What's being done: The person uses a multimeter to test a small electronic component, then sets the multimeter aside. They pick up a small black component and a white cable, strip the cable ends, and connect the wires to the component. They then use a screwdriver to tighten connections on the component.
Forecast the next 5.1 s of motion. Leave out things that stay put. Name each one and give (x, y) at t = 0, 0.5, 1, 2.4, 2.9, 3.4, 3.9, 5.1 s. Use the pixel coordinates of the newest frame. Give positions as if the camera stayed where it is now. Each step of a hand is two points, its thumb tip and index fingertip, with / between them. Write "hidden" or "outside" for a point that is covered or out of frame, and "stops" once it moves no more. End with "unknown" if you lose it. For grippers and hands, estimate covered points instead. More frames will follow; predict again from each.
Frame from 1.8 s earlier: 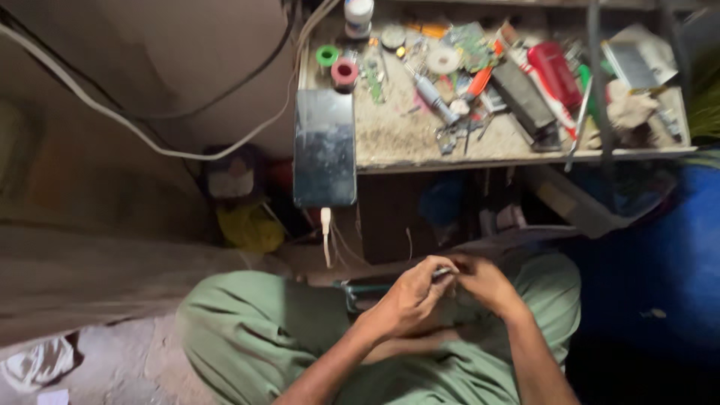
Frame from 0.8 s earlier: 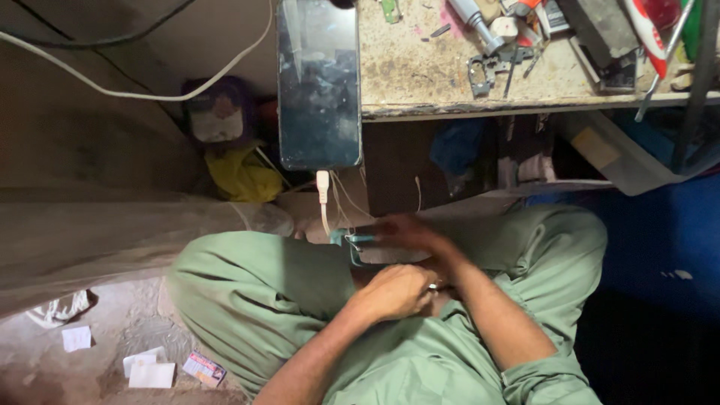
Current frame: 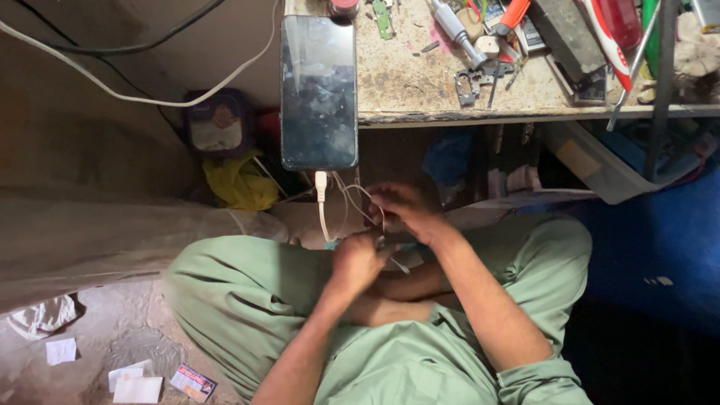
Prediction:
small grey-black phone battery: (380, 242) (364, 220) (358, 218) hidden hidden hidden hidden (464, 219)
white cable with red and black wire ends: hidden hidden hidden hidden hidden (355, 217) (402, 219) (483, 270)
thin white cable with a plug: (379, 211) (398, 225) (393, 209) (347, 213) hidden hidden hidden hidden
left hand: (392, 247)/(379, 241) (381, 211)/(383, 217) (372, 206)/(375, 214) (382, 270)/(380, 268) (383, 270)/(383, 266) (374, 244)/(368, 242) (378, 195)/(383, 203) (483, 227)/(494, 214)
right hand: (378, 201)/(371, 195) (442, 217)/(418, 226) (426, 232)/(412, 223) (346, 204)/(340, 203) (330, 177)/(325, 172) (354, 178)/(351, 166) (410, 177)/(397, 167) (519, 237)/(500, 224)

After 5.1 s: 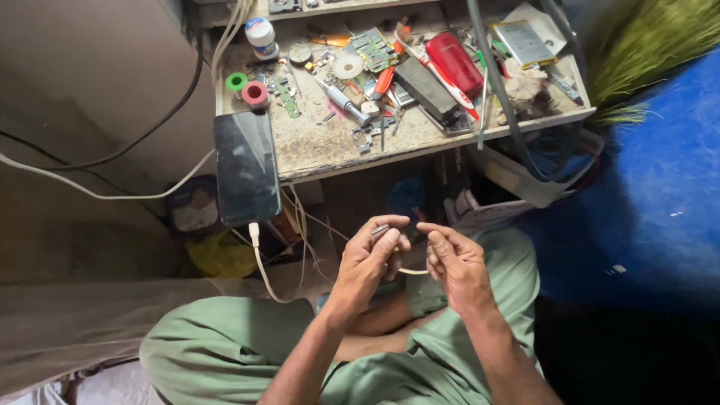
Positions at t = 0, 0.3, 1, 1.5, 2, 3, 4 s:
small grey-black phone battery: (380, 231) (371, 238) (367, 240) (374, 241) (369, 248) (375, 251) (361, 245)
white cable with red and black wire ends: (409, 271) (408, 264) (395, 262) (398, 259) (399, 256) (386, 258) (377, 268)
left hand: (395, 234)/(405, 222) (388, 239)/(399, 227) (384, 239)/(389, 231) (381, 241)/(382, 241) (374, 242)/(378, 247) (369, 251)/(392, 225) (359, 250)/(381, 236)
right hand: (436, 237)/(422, 231) (440, 240)/(429, 241) (433, 255)/(428, 263) (435, 250)/(431, 260) (428, 250)/(425, 258) (408, 265)/(416, 274) (429, 300)/(402, 276)

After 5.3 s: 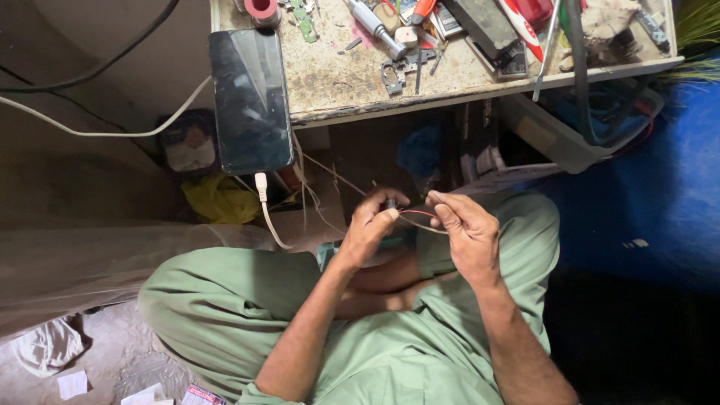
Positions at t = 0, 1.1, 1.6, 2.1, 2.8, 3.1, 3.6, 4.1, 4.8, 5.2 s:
small grey-black phone battery: (390, 206) (395, 217) (399, 218) (401, 220) (402, 221) (386, 215) (384, 215) (387, 218) stops
white cable with red and black wire ends: (413, 223) (414, 229) (364, 190) (365, 191) (365, 192) (411, 236) (409, 225) (352, 186) (405, 214) (407, 214)
left hand: (394, 214)/(402, 204) (401, 227)/(402, 213) (404, 230)/(408, 216) (399, 237)/(417, 215) (412, 235)/(418, 219) (395, 226)/(399, 212) (385, 227)/(381, 198) (389, 232)/(383, 200) (397, 234)/(388, 198) (400, 235)/(389, 201)
right hand: (439, 208)/(435, 191) (425, 228)/(423, 218) (418, 232)/(418, 227) (418, 231)/(420, 231) (417, 233)/(420, 235) (436, 240)/(433, 227) (448, 206)/(437, 206) (436, 222)/(424, 205) (424, 230)/(425, 220) (425, 233)/(419, 220)

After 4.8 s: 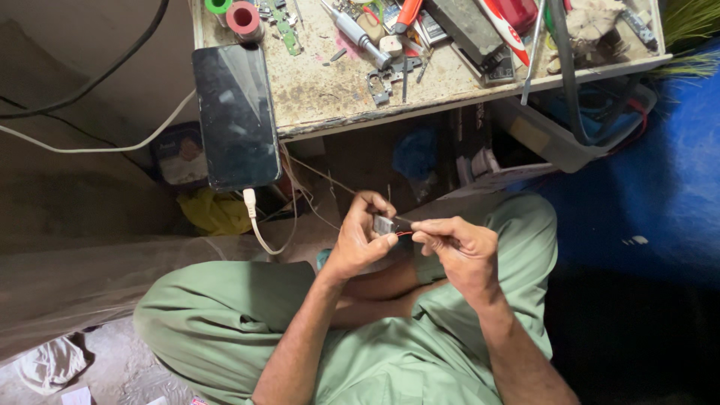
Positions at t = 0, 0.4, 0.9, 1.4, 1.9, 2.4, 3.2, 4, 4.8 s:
small grey-black phone battery: (384, 225) (385, 227) (386, 230) (385, 231) (388, 233) stops
white cable with red and black wire ends: (401, 219) (402, 220) (409, 220) (409, 220) (356, 188) (336, 208) (336, 209) (343, 214) (345, 212)
left hand: (393, 240)/(383, 204) (397, 240)/(385, 207) (399, 243)/(386, 209) (398, 245)/(386, 211) (397, 246)/(390, 224) (392, 248)/(385, 239) (396, 242)/(389, 236) stops
right hand: (419, 235)/(420, 225) (421, 238)/(414, 226) (411, 242)/(416, 235) (409, 245)/(413, 238) (410, 247)/(413, 236) (467, 222)/(471, 204) (442, 208)/(443, 198) (419, 252)/(413, 238) (412, 249)/(406, 246)

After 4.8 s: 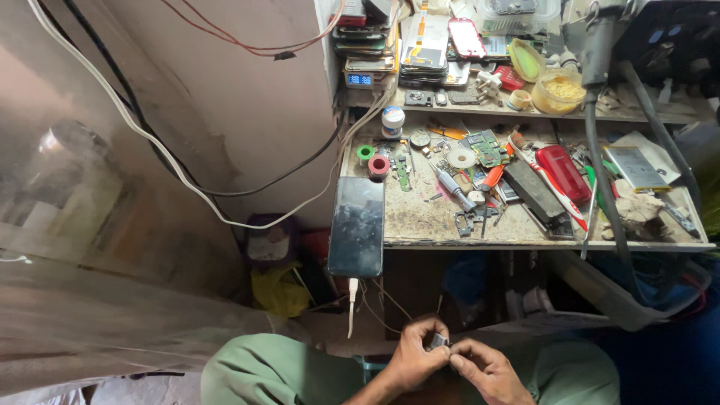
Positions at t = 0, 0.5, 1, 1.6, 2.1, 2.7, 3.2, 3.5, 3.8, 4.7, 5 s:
white cable with red and black wire ends: (399, 308) (405, 305) (407, 302) (430, 312) stops
left hand: (445, 351)/(441, 345) (447, 351)/(442, 345) (449, 352)/(445, 341) (444, 345)/(450, 346) (443, 333)/(454, 346) (444, 360)/(453, 346) (445, 360)/(453, 346) (446, 359)/(452, 346) (451, 359)/(451, 349) stops
right hand: (457, 362)/(450, 357) (458, 356)/(454, 353) (460, 350)/(458, 351) (481, 352)/(482, 356) (475, 355)/(476, 356) (466, 358)/(465, 357) (464, 358)/(463, 356) (462, 358)/(463, 356) (461, 358)/(463, 358) (459, 364)/(463, 363) (458, 365)/(463, 365)

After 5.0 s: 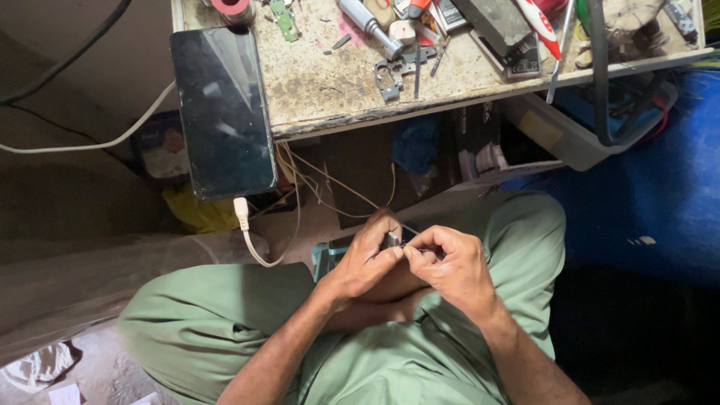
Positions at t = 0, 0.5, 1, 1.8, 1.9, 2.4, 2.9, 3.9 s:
white cable with red and black wire ends: (368, 201) (371, 205) (370, 205) (369, 206) (368, 203) (358, 209) (343, 216) (345, 218)
right hand: (408, 252)/(414, 251) (410, 248)/(412, 250) (409, 249)/(414, 252) (408, 253)/(414, 256) (408, 252)/(414, 254) (416, 248)/(419, 236) (454, 217)/(454, 210) (452, 212)/(451, 203)

